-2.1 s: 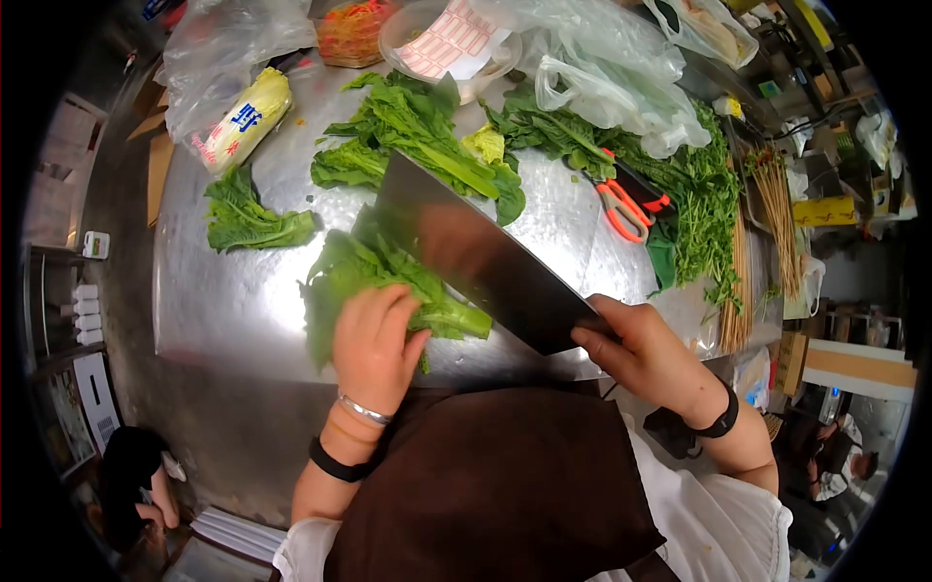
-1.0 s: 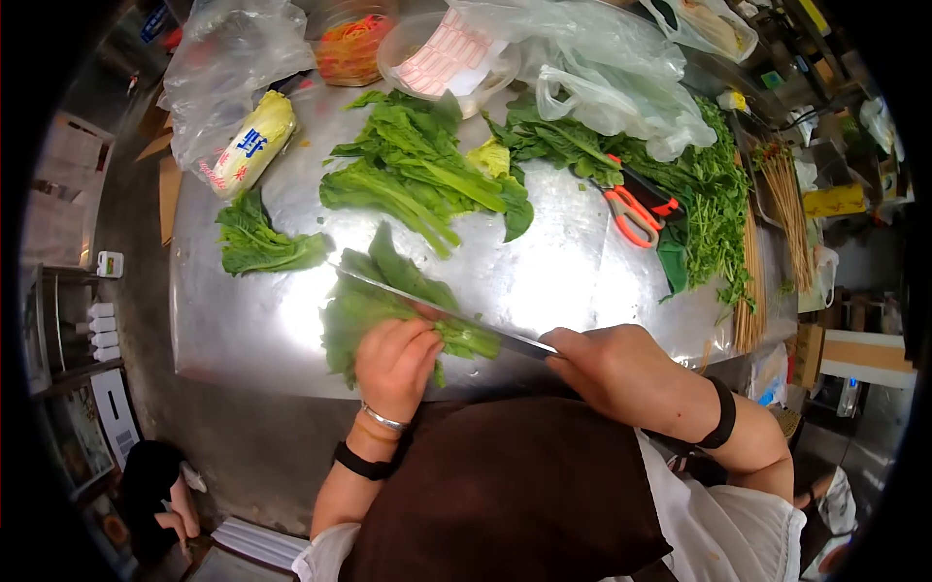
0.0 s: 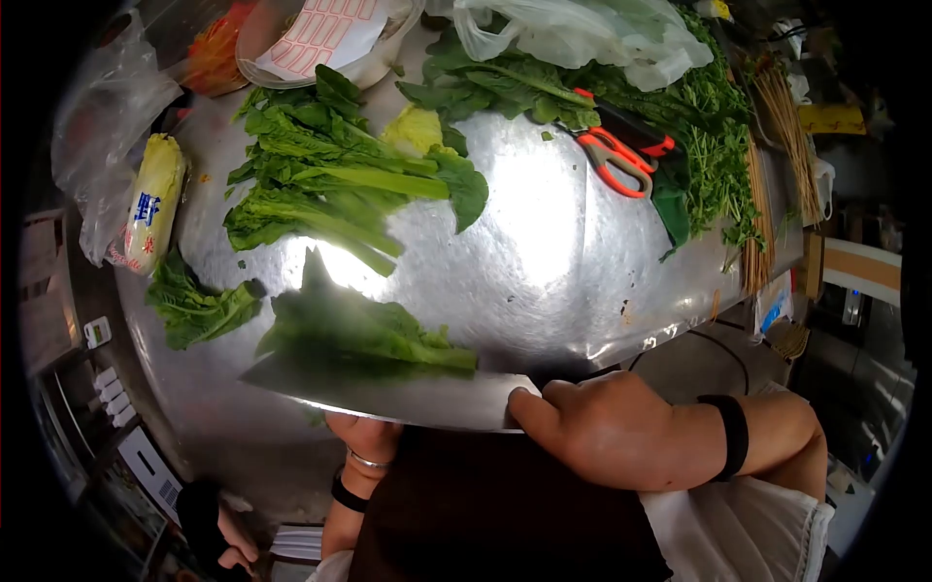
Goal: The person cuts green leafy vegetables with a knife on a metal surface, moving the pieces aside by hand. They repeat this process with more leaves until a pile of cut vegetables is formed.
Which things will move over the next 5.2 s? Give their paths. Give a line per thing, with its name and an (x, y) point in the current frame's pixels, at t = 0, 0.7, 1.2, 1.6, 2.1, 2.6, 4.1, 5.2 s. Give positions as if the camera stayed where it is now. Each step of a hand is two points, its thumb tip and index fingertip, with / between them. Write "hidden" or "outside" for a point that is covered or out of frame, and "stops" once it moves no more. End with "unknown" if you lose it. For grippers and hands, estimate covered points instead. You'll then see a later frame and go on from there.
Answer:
steel cleaver: (393, 397) (363, 350) (434, 323) (458, 327) (412, 382) (410, 377) (429, 347) (621, 221)
large leafy green stalk: (357, 332) (350, 328) (352, 358) (359, 330) (361, 334) (370, 335) (359, 350) (313, 182)
long split half of leafy stalk: hidden hidden (386, 286) (373, 287) (373, 287) (373, 287) (373, 287) (419, 306)
left hand: (395, 381)/(386, 367) (411, 373)/(396, 370) (397, 408)/(405, 396) (401, 393)/(406, 378) (389, 380)/(390, 382) (391, 379)/(390, 382) (393, 408)/(392, 406) (421, 323)/(443, 294)
right hand: (548, 424)/(533, 408) (483, 381)/(472, 363) (562, 349)/(570, 336) (573, 361)/(583, 346) (543, 428)/(555, 413) (538, 428)/(550, 413) (545, 410)/(559, 396) (672, 353)/(687, 353)

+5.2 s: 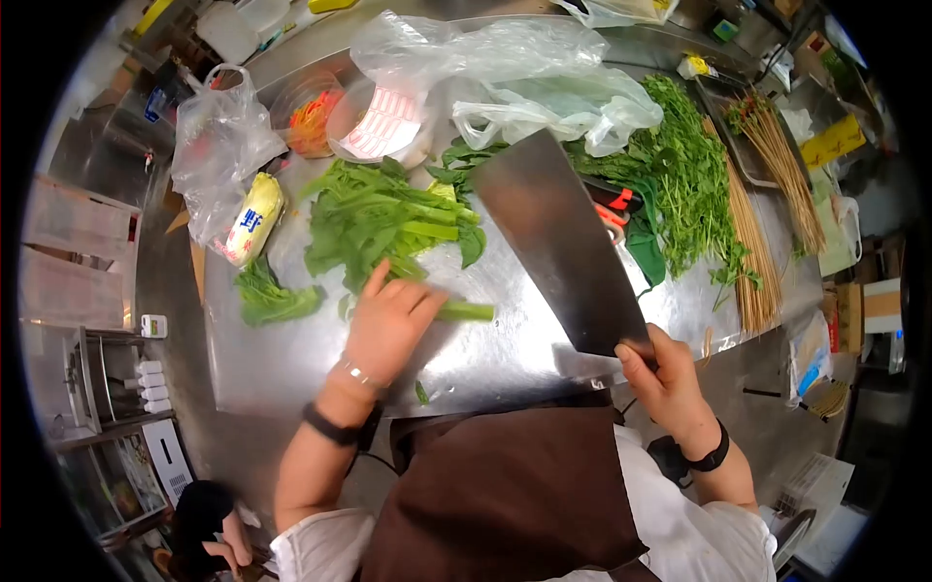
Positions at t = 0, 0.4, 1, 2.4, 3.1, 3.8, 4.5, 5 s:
steel cleaver: (562, 247) (467, 301) (431, 340) (426, 340) (437, 335) (541, 266) (493, 273) (443, 311)
small leafy green stalk: (274, 297) (274, 297) (274, 297) (274, 297) (274, 297) (267, 297) (388, 346) (386, 347)
long split half of leafy stalk: (422, 303) (399, 331) (400, 328) (403, 318) (410, 333) (405, 285) stops
left hand: (423, 316)/(439, 297) (405, 362)/(418, 343) (412, 359)/(414, 345) (414, 346)/(416, 342) (417, 367)/(418, 353) (288, 300)/(289, 279) (406, 346)/(409, 324) (382, 369)/(387, 351)
right hand: (618, 354)/(638, 357) (553, 377)/(573, 374) (525, 391)/(526, 376) (540, 371)/(519, 350) (533, 369)/(534, 360) (596, 362)/(609, 362) (561, 364)/(575, 365) (536, 381)/(551, 374)

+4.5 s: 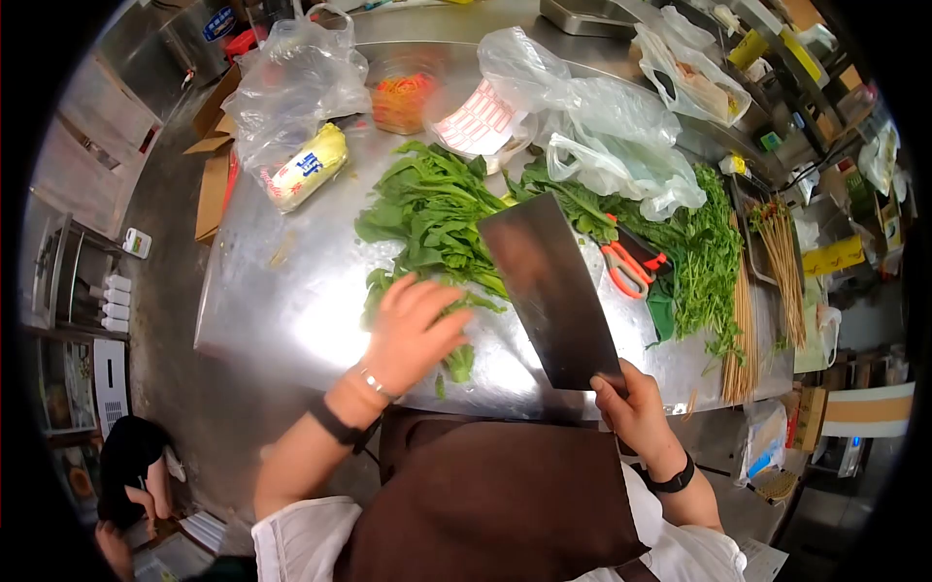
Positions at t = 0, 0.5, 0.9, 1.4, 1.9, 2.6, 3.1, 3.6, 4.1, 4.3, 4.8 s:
steel cleaver: (550, 291) (500, 312) (463, 325) (456, 330) (448, 341) (475, 303) (482, 331) (461, 335) (456, 313) (452, 323) (449, 347)
small leafy green stalk: (430, 332) (422, 333) (415, 338) (408, 336) (410, 339) (410, 361) (418, 338) (426, 337) (415, 335) (415, 345) (415, 345)
left hand: (452, 336)/(469, 315) (418, 353)/(431, 336) (423, 372)/(429, 353) (416, 371)/(419, 355) (418, 363)/(421, 350) (411, 400)/(413, 393) (425, 378)/(432, 362) (429, 366)/(436, 351) (423, 371)/(429, 359) (423, 376)/(429, 364) (425, 366)/(424, 355)
right hand: (592, 384)/(600, 388) (574, 393)/(587, 389) (558, 393)/(559, 379) (553, 398)/(553, 384) (543, 378)/(546, 365) (569, 377)/(583, 373) (573, 396)/(581, 387) (559, 389)/(559, 378) (556, 386)/(559, 376) (555, 389)/(570, 385) (544, 406)/(547, 392)

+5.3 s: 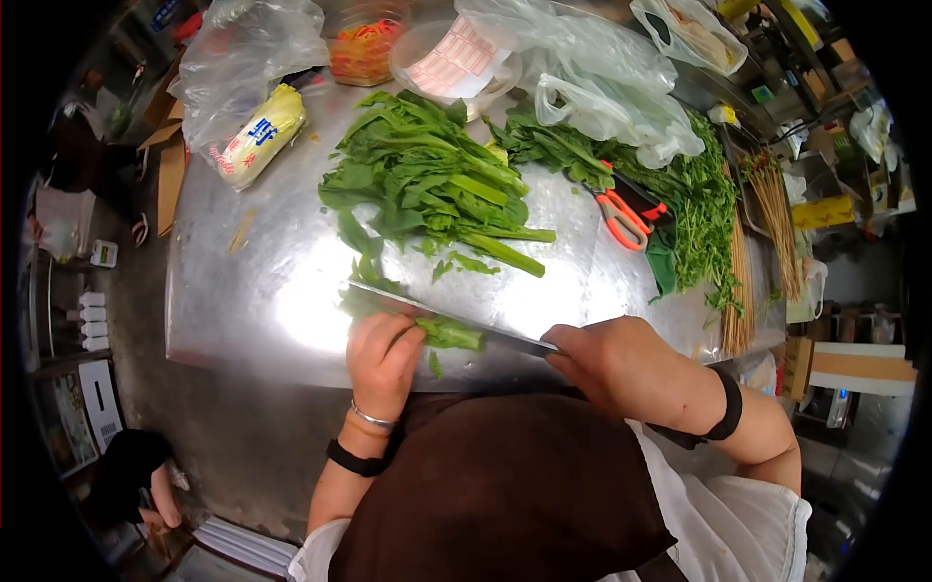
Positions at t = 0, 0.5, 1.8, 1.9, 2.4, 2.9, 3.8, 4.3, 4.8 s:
steel cleaver: (451, 320) (447, 317) (513, 255) (521, 249) (558, 236) (536, 253) (533, 277) (485, 305) (458, 314)
small leafy green stalk: (411, 319) (413, 320) (419, 346) stops
short split half of leafy stalk: hidden hidden (446, 284) (446, 284) (409, 268) (429, 290) (423, 294) (412, 291) (412, 293)
left hand: (417, 340)/(419, 328) (416, 336)/(418, 327) (412, 356)/(414, 348) (433, 341)/(441, 322) (420, 294)/(425, 261) (404, 324)/(403, 315) (381, 285)/(385, 264) (393, 275)/(389, 265) (392, 273)/(388, 265)
right hand: (558, 366)/(564, 353) (555, 356)/(554, 340) (600, 343)/(607, 332) (606, 338)/(613, 329) (626, 339)/(635, 335) (615, 345)/(623, 341) (630, 355)/(625, 322) (605, 354)/(595, 323) (569, 363)/(567, 331)

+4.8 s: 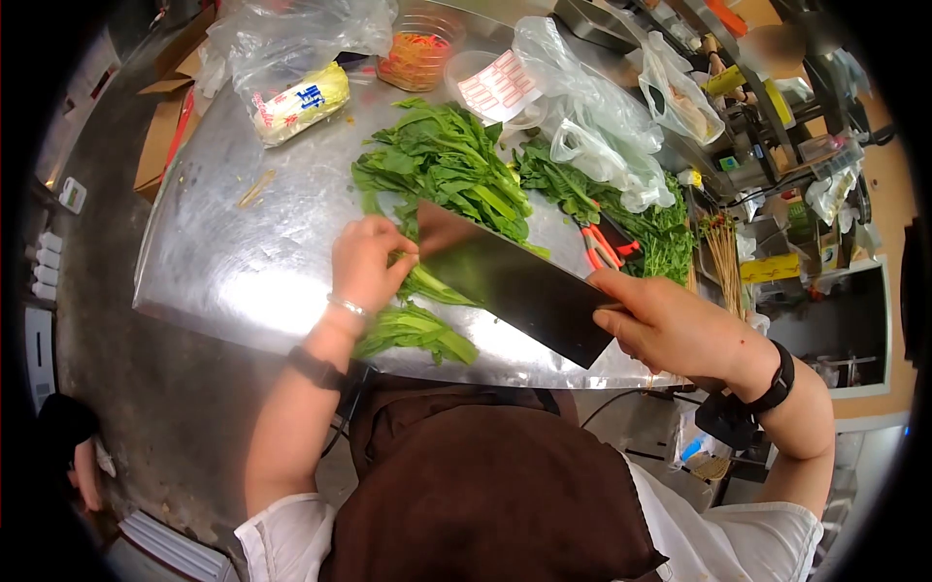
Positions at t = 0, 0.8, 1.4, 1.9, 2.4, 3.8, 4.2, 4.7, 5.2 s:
steel cleaver: (507, 284) (491, 286) (512, 275) (511, 275) (508, 288) (567, 322) (600, 315) (603, 251) (494, 255)
short split half of leafy stalk: (425, 281) (424, 280) (428, 279) (435, 287) (442, 284) (438, 287) (449, 285) (396, 200) (377, 248)
left hand: (409, 260)/(406, 251) (404, 257)/(398, 254) (429, 288)/(408, 222) (427, 290)/(420, 234) (427, 286)/(428, 228) (423, 287)/(425, 228) (457, 293)/(473, 272) (397, 156)/(391, 159) (394, 222)/(387, 219)
right hand: (601, 324)/(593, 304) (588, 330)/(591, 314) (599, 302)/(610, 299) (598, 311)/(603, 293) (626, 330)/(608, 307) (661, 348)/(654, 334) (659, 373)/(664, 364) (626, 340)/(623, 334) (562, 317)/(557, 318)

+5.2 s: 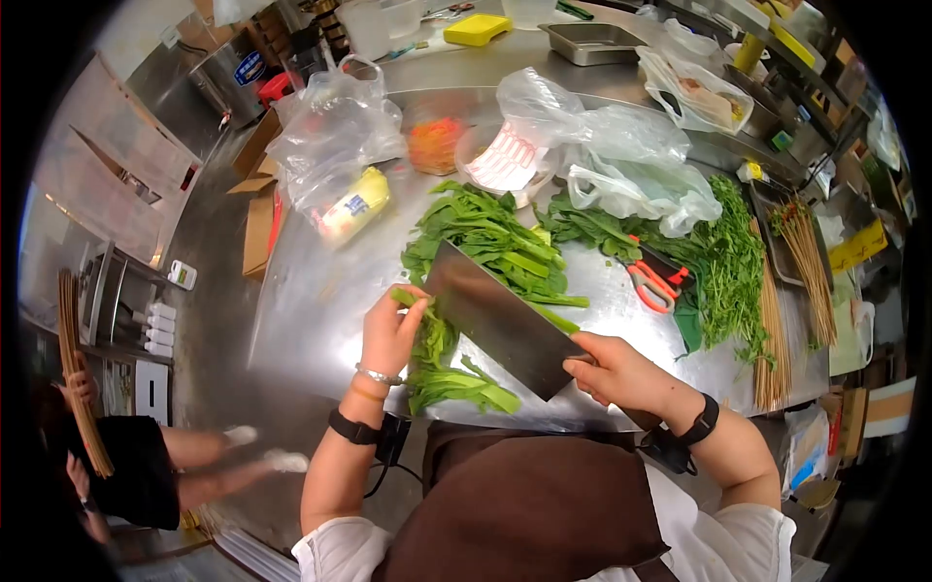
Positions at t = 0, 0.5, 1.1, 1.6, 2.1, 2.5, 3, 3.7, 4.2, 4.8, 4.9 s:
steel cleaver: (498, 320) (492, 325) (571, 310) (604, 319) (595, 326) (588, 328) (572, 322) (522, 341) (507, 346) (504, 354) (501, 357)
small leafy green stalk: (459, 388) (459, 388) (459, 388) (459, 388) (477, 391) (461, 367) (405, 378) (450, 357) (430, 362) (454, 355) (454, 355)
short split half of leafy stalk: (425, 320) (351, 284) (414, 260) (365, 247) stops
left hand: (424, 302)/(420, 300) (331, 288)/(315, 281) (452, 321)/(436, 300) (373, 267)/(370, 249) (446, 394)/(462, 372) (431, 360)/(442, 350) (299, 393)/(200, 379) (450, 377)/(449, 368) (416, 382)/(415, 365) (449, 367)/(444, 356) (450, 367)/(445, 355)
right hand: (566, 368)/(568, 368) (559, 367)/(550, 358) (622, 382)/(617, 355) (644, 393)/(640, 386) (630, 397)/(633, 395) (627, 398)/(632, 402) (618, 395)/(624, 395) (599, 404)/(613, 404) (586, 410)/(598, 404) (595, 394)/(591, 378) (596, 388)/(589, 373)

